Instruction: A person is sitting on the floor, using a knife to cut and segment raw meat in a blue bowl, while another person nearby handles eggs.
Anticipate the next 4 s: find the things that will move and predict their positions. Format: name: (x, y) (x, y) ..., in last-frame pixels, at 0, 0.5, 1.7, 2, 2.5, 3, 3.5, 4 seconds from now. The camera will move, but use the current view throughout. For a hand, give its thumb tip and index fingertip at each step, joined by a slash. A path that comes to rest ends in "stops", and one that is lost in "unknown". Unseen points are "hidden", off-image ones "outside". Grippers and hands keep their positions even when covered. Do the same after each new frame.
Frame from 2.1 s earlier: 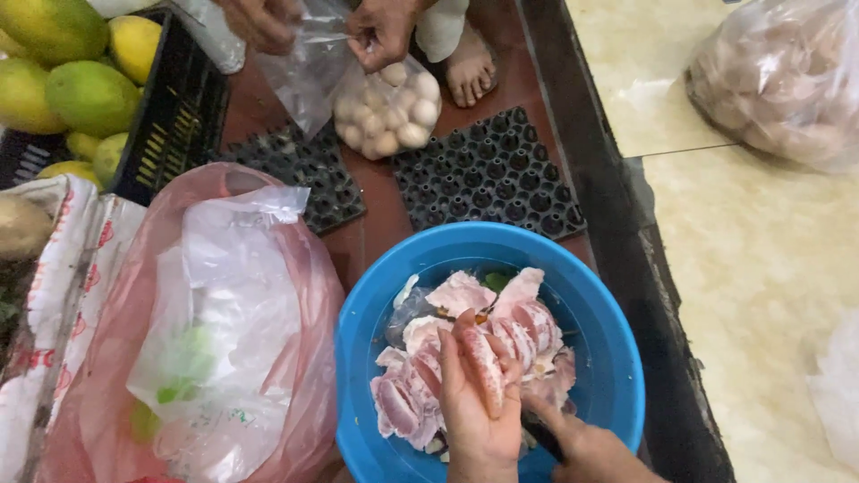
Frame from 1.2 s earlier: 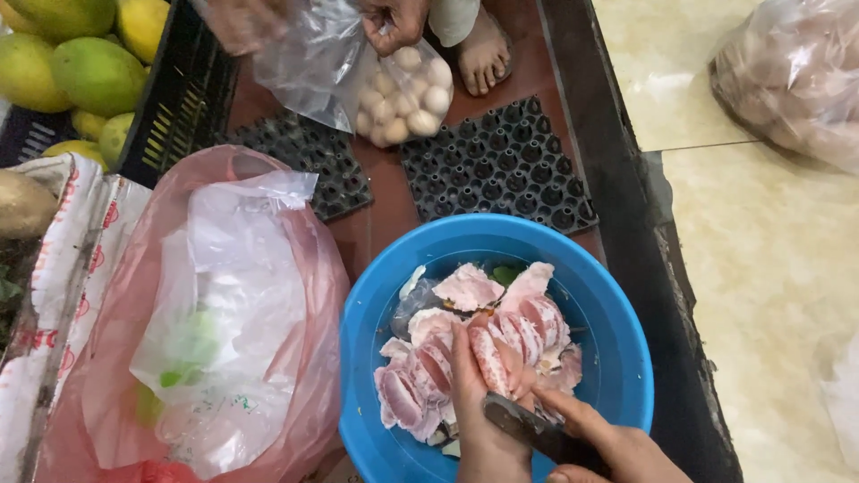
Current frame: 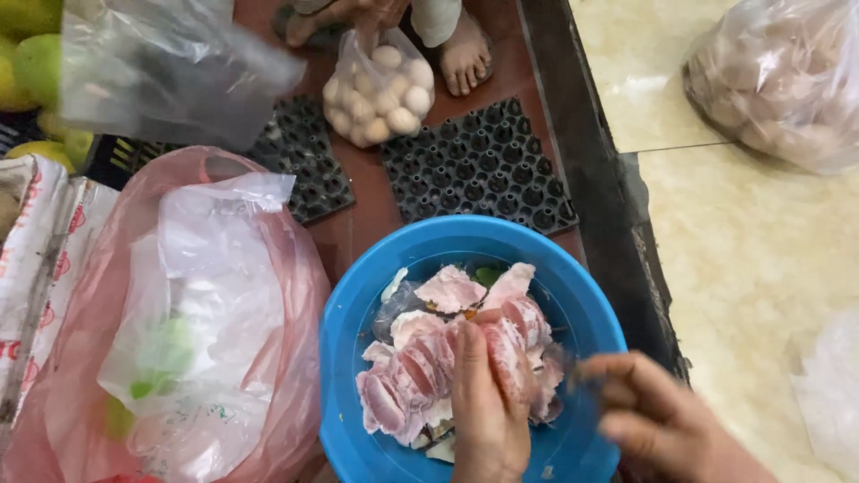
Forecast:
knife with dark handle: (597, 409) (552, 431) (628, 451) (565, 432) (552, 427) (558, 407) (579, 434) (571, 422)
pink pomelo segment: (506, 360) (494, 357) (516, 363) (504, 354) (504, 355) (527, 354) (527, 362) (534, 358)
left hand: (461, 333)/(501, 319) (445, 341)/(485, 315) (472, 339)/(515, 322) (458, 340)/(501, 314) (461, 352)/(493, 318) (490, 349)/(526, 329) (487, 344)/(527, 320) (499, 356)/(543, 336)
right hand: (602, 421)/(580, 366) (548, 462)/(540, 376) (612, 405)/(587, 349) (568, 469)/(558, 377) (550, 461)/(549, 372) (573, 449)/(553, 386) (585, 473)/(573, 389) (568, 461)/(562, 376)

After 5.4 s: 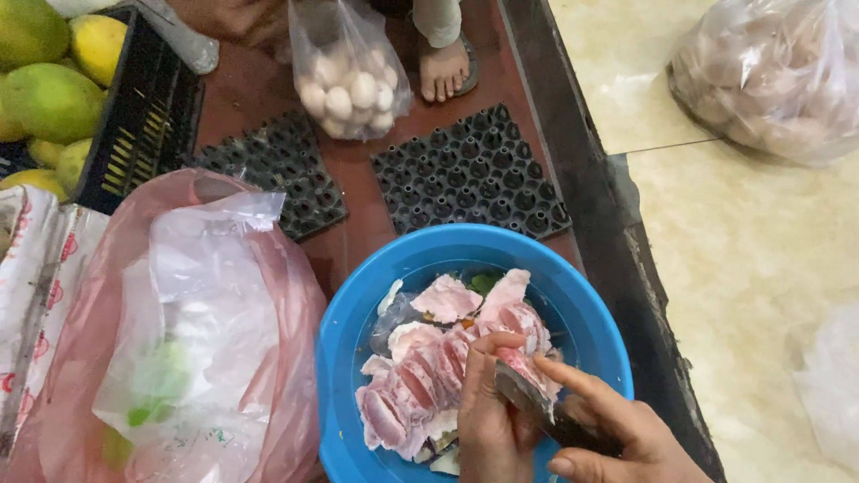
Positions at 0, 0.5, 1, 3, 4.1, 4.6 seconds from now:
knife with dark handle: (558, 421) (636, 425) (544, 467) hidden hidden (556, 400)
pink pomelo segment: (519, 369) (513, 394) (500, 396) outside hidden hidden
pink pomelo segment: (378, 416) (378, 416) (378, 416) hidden (381, 371) (389, 386)
left hand: (486, 358)/(519, 342) (487, 358)/(511, 345) (469, 358)/(506, 336) (482, 379)/(461, 339) (389, 362)/(376, 345) (394, 388)/(372, 370)
right hand: (551, 463)/(536, 367) (622, 401)/(614, 327) (552, 411)/(546, 411) outside (553, 443)/(532, 388) (552, 362)/(524, 349)

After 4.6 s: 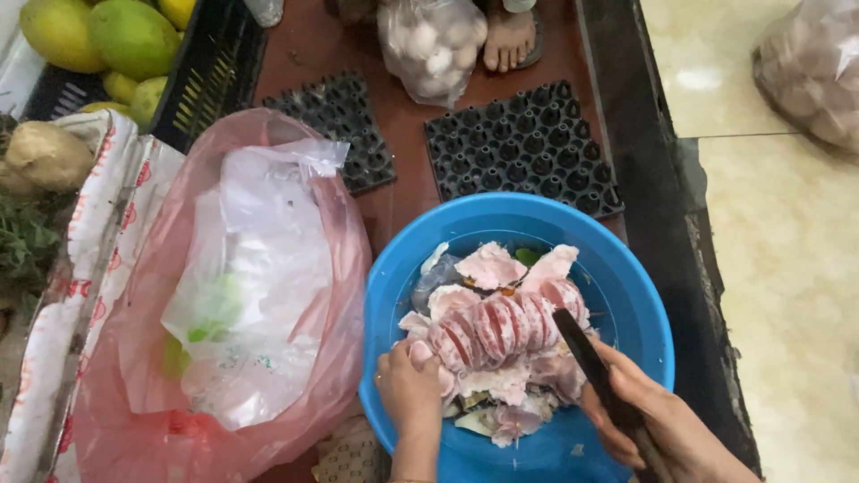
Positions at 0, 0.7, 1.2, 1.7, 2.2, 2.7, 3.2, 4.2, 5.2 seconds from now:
knife with dark handle: (611, 396) (589, 452) (565, 419) (545, 398) (560, 422) (562, 418) (575, 379) (641, 391) (595, 396)
pink pomelo segment: (425, 361) (458, 349) (498, 343) (509, 343) (513, 348) (514, 346) (553, 390) (548, 385) (536, 369)
left hand: (433, 363)/(413, 342) (440, 318)/(442, 309) (463, 324)/(487, 308) (475, 323)/(497, 305) (484, 321)/(507, 310) (488, 320)/(511, 313) (539, 329)/(562, 350) (548, 345)/(565, 338) (517, 335)/(538, 336)
right hand: (614, 357)/(578, 341) (552, 399)/(517, 348) (546, 400)/(519, 358) (543, 411)/(528, 366) (555, 436)/(535, 368) (559, 438)/(552, 363) (568, 402)/(576, 322) (645, 365)/(605, 331) (550, 387)/(548, 384)

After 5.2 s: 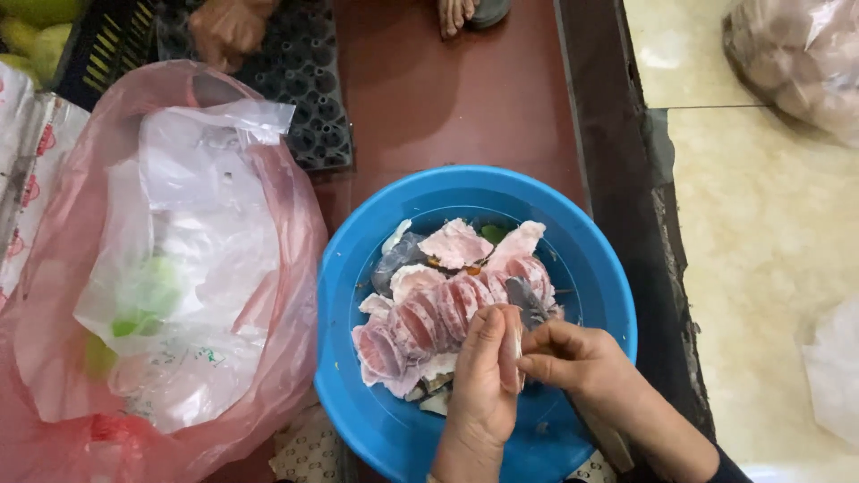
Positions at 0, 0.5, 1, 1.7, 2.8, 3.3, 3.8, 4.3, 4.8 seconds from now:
pink pomelo segment: (511, 349) (515, 351) (526, 352) (519, 341) (529, 334) (535, 348) (542, 352) (506, 338) (509, 349)
left hand: (493, 315)/(514, 315) (495, 313)/(517, 320) (501, 313)/(528, 324) (538, 339)/(518, 306) (521, 342)/(506, 296) (540, 354)/(540, 321) (529, 334)/(547, 327) (482, 322)/(489, 304) (498, 316)/(512, 314)
right hand: (524, 366)/(523, 363) (529, 355)/(520, 363) (542, 352)/(538, 357) (553, 356)/(547, 356) (571, 350)/(566, 355) (550, 343)/(548, 340) (547, 339)/(547, 347) (528, 357)/(524, 357) (541, 344)/(547, 351)

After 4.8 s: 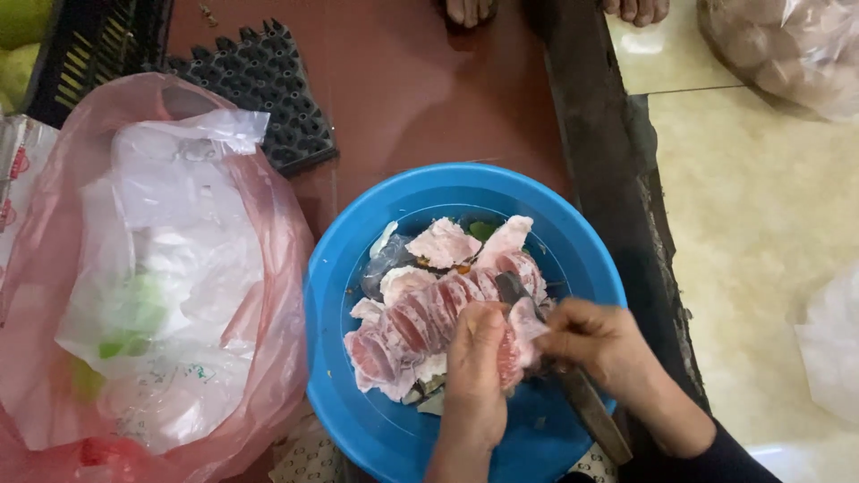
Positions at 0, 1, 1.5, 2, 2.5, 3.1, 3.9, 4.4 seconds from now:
pink pomelo segment: (507, 349) (515, 344) (526, 342) (530, 345) (531, 352) (545, 366) (506, 350) (498, 350)
left hand: (494, 317)/(508, 313) (506, 320)/(500, 306) (520, 329)/(514, 309) (530, 328)/(522, 316) (514, 331)/(521, 316) (547, 346)/(553, 327) (475, 321)/(511, 305) (482, 323)/(489, 306)
right hand: (540, 341)/(546, 347) (568, 327)/(560, 321) (561, 336)/(557, 329) (561, 339)/(557, 331) (569, 338)/(557, 342) (571, 337)/(566, 343) (565, 341)/(562, 350) (524, 359)/(515, 353)

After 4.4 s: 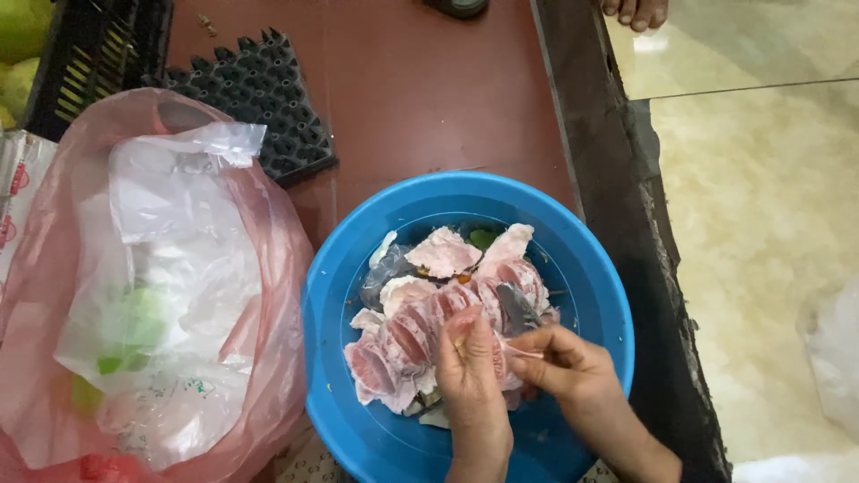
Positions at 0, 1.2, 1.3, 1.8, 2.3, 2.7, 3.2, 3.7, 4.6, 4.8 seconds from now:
pink pomelo segment: (493, 354) (502, 340) (506, 343) (511, 354) (513, 357) (516, 363) (515, 364) (504, 359) (495, 346) (489, 346)
left hand: (476, 327)/(484, 310) (478, 318)/(490, 286) (481, 317)/(492, 294) (487, 322)/(511, 310) (493, 330)/(514, 319) (498, 333)/(522, 317) (494, 333)/(512, 315) (482, 327)/(498, 308) (480, 323)/(485, 300) (474, 324)/(476, 299)
right hand: (519, 362)/(510, 356) (520, 331)/(514, 335) (523, 331)/(514, 332) (533, 338)/(523, 344) (538, 338)/(526, 342) (548, 351)/(540, 348) (536, 353)/(530, 342) (521, 356)/(514, 358) (521, 357)/(516, 311) (527, 349)/(530, 343)

